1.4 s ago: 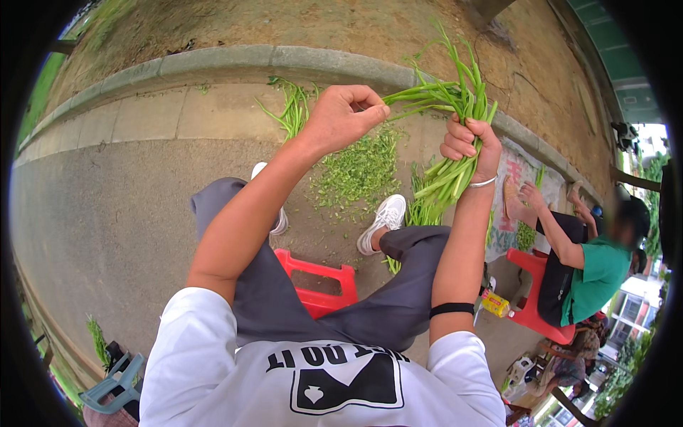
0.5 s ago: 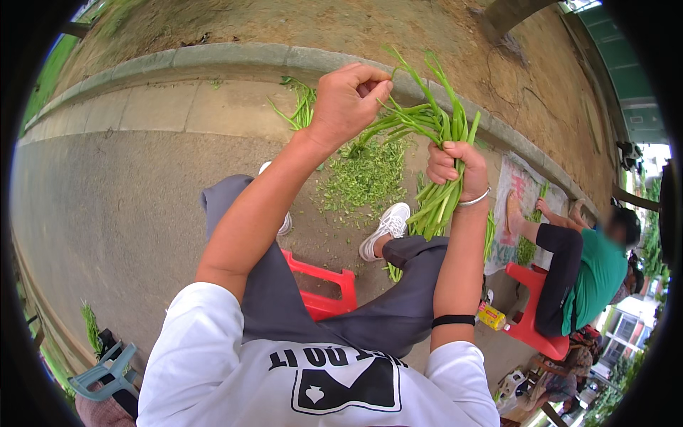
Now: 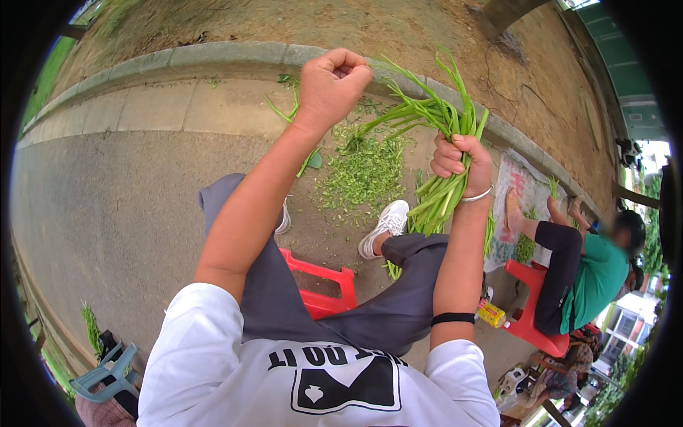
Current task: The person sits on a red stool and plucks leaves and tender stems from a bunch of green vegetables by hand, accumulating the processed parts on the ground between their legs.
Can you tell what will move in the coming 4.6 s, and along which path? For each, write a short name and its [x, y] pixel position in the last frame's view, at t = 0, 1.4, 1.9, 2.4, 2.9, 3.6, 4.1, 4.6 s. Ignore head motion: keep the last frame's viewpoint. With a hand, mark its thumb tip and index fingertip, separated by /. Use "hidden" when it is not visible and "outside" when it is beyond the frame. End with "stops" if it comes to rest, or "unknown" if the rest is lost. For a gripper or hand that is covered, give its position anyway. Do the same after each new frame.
bunch of green vegetable stems: [457, 142] [445, 147] [459, 142] [447, 145] [437, 146] [419, 142] [449, 135] [459, 138]
left hand: [367, 69]/[367, 72] [378, 77]/[378, 71] [354, 61]/[355, 65] [378, 81]/[380, 67] [380, 87]/[380, 82] [373, 83]/[368, 82] [368, 57]/[364, 60] [377, 90]/[373, 84]
right hand: [459, 135]/[448, 138] [441, 141]/[441, 149] [462, 136]/[446, 135] [441, 139]/[438, 143] [426, 140]/[425, 144] [407, 137]/[408, 143] [448, 125]/[435, 123] [462, 128]/[449, 127]

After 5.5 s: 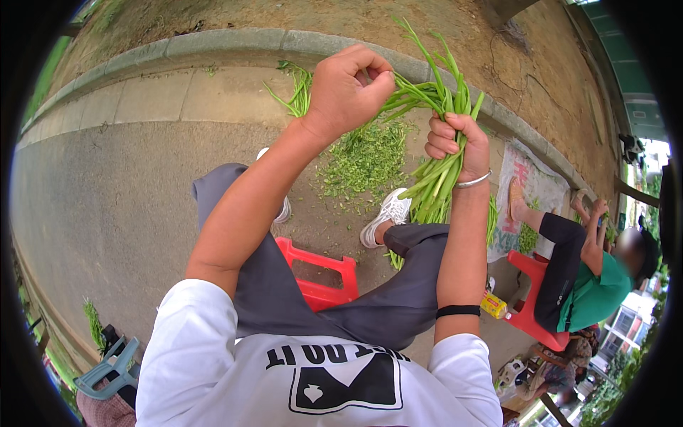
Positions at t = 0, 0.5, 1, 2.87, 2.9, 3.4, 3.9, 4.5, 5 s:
bunch of green vegetable stems: [454, 125] [470, 123] [455, 124] [469, 124] [471, 123] [469, 128] [456, 129] [456, 129] [474, 131]
left hand: [389, 74]/[387, 71] [352, 38]/[352, 38] [420, 97]/[410, 95] [365, 66]/[360, 66] [367, 70]/[363, 70] [391, 86]/[379, 85] [382, 84]/[381, 80] [375, 66]/[373, 71] [373, 67]/[365, 62]
right hand: [453, 114]/[441, 114] [477, 116]/[465, 112] [454, 115]/[442, 115] [473, 115]/[460, 112] [477, 116]/[464, 110] [476, 124]/[461, 119] [458, 123]/[440, 119] [458, 120]/[442, 119] [480, 127]/[465, 122]

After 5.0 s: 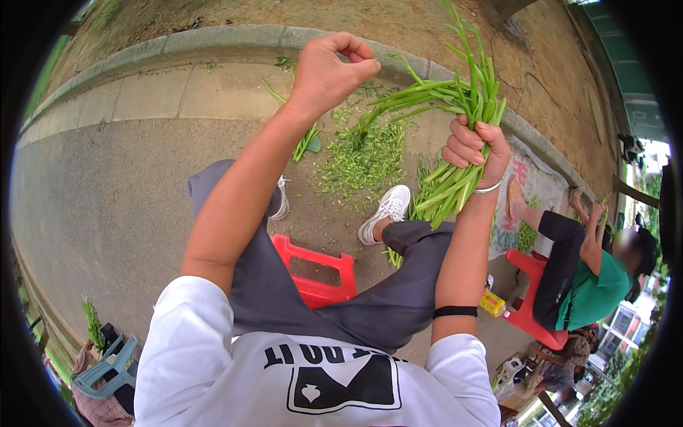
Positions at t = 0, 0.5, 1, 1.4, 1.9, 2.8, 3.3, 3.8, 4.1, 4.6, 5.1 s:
bunch of green vegetable stems: [476, 128] [467, 128] [465, 129] [463, 124] [444, 122] [398, 114] [370, 83] [370, 87] [377, 88] [352, 66] [343, 60]
left hand: [374, 63]/[367, 58] [375, 70]/[374, 58] [373, 68]/[370, 65] [369, 54]/[367, 59] [404, 103]/[400, 110] [419, 98]/[424, 110] [391, 59]/[391, 66] [406, 73]/[400, 76] [412, 80]/[410, 77] [379, 46]/[378, 42] [368, 37]/[368, 35]
right hand: [483, 124]/[468, 119] [472, 125]/[455, 120] [470, 122]/[456, 118] [470, 116]/[456, 112] [435, 108]/[432, 112] [390, 115]/[379, 117] [364, 131]/[403, 104] [415, 111]/[402, 108] [422, 105]/[411, 105] [423, 114]/[404, 114] [407, 128]/[399, 130]

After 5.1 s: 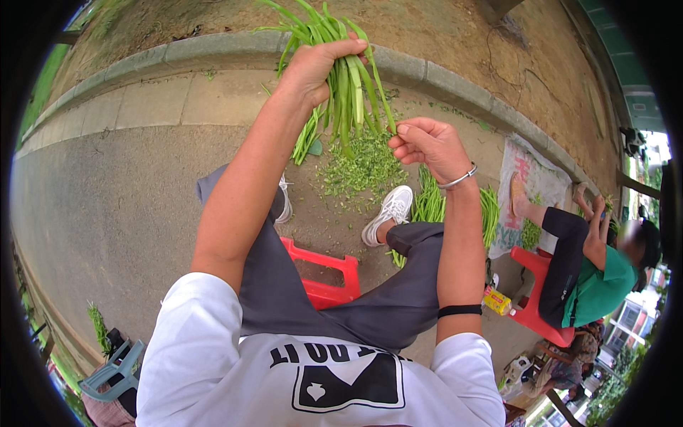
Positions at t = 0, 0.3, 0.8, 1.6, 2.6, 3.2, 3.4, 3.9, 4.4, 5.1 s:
bunch of green vegetable stems: [337, 64] [341, 62] [340, 62] [328, 56] [333, 63] [334, 65] [336, 66] [316, 58] [328, 61] [336, 66]
left hand: [360, 40]/[361, 38] [359, 33]/[360, 38] [355, 33]/[358, 37] [335, 24]/[334, 28] [345, 32]/[344, 37] [347, 33]/[340, 39] [350, 35]/[342, 42] [323, 24]/[320, 31] [332, 31]/[330, 35] [346, 38]/[341, 41]
right hand: [403, 128]/[395, 130] [409, 119]/[403, 122] [433, 102]/[428, 103] [416, 118]/[418, 108] [394, 134]/[386, 136] [402, 121]/[396, 125] [411, 112]/[404, 117] [443, 117]/[441, 119] [407, 122]/[412, 109] [410, 112]/[409, 111]

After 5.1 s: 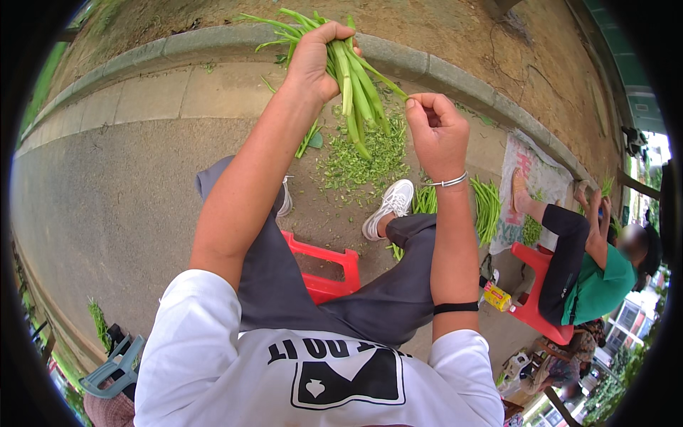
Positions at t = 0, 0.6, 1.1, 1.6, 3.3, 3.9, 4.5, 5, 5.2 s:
bunch of green vegetable stems: [337, 57] [312, 49] [324, 50] [327, 52] [325, 51] [322, 50] [334, 53] [347, 58] [346, 56]
left hand: [347, 29]/[343, 31] [317, 16]/[316, 22] [331, 21]/[325, 26] [334, 23]/[328, 28] [328, 16]/[327, 22] [325, 14]/[325, 21] [344, 26]/[348, 30] [357, 30]/[355, 34] [353, 27]/[350, 31]
right hand: [413, 104]/[412, 103] [438, 122]/[434, 120] [393, 116]/[393, 107] [405, 108]/[402, 106] [390, 118]/[393, 102] [407, 108]/[409, 101] [381, 114]/[378, 113] [416, 98]/[410, 101] [445, 96]/[439, 95]

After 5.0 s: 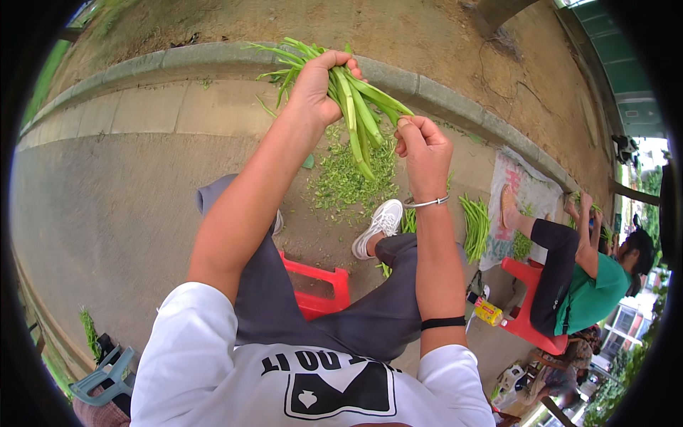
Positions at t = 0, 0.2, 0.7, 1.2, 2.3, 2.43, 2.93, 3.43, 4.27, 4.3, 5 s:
bunch of green vegetable stems: [336, 82] [336, 80] [330, 76] [338, 77] [328, 70] [332, 70] [347, 82] [352, 87] [333, 77] stops
left hand: [346, 54]/[345, 58] [343, 52]/[340, 56] [336, 46]/[334, 50] [343, 49]/[343, 55] [334, 42]/[331, 46] [339, 43]/[337, 47] [354, 56]/[353, 58] [361, 62]/[359, 65] [342, 50]/[339, 56] stops
right hand: [402, 121]/[397, 124] [431, 118]/[424, 117] [404, 140]/[403, 128] [398, 118]/[395, 115] [401, 154]/[398, 142] [402, 144]/[400, 133] [391, 138]/[387, 138] [390, 144]/[388, 145] [453, 122]/[448, 120] [455, 124]/[449, 121] [405, 132]/[396, 134]

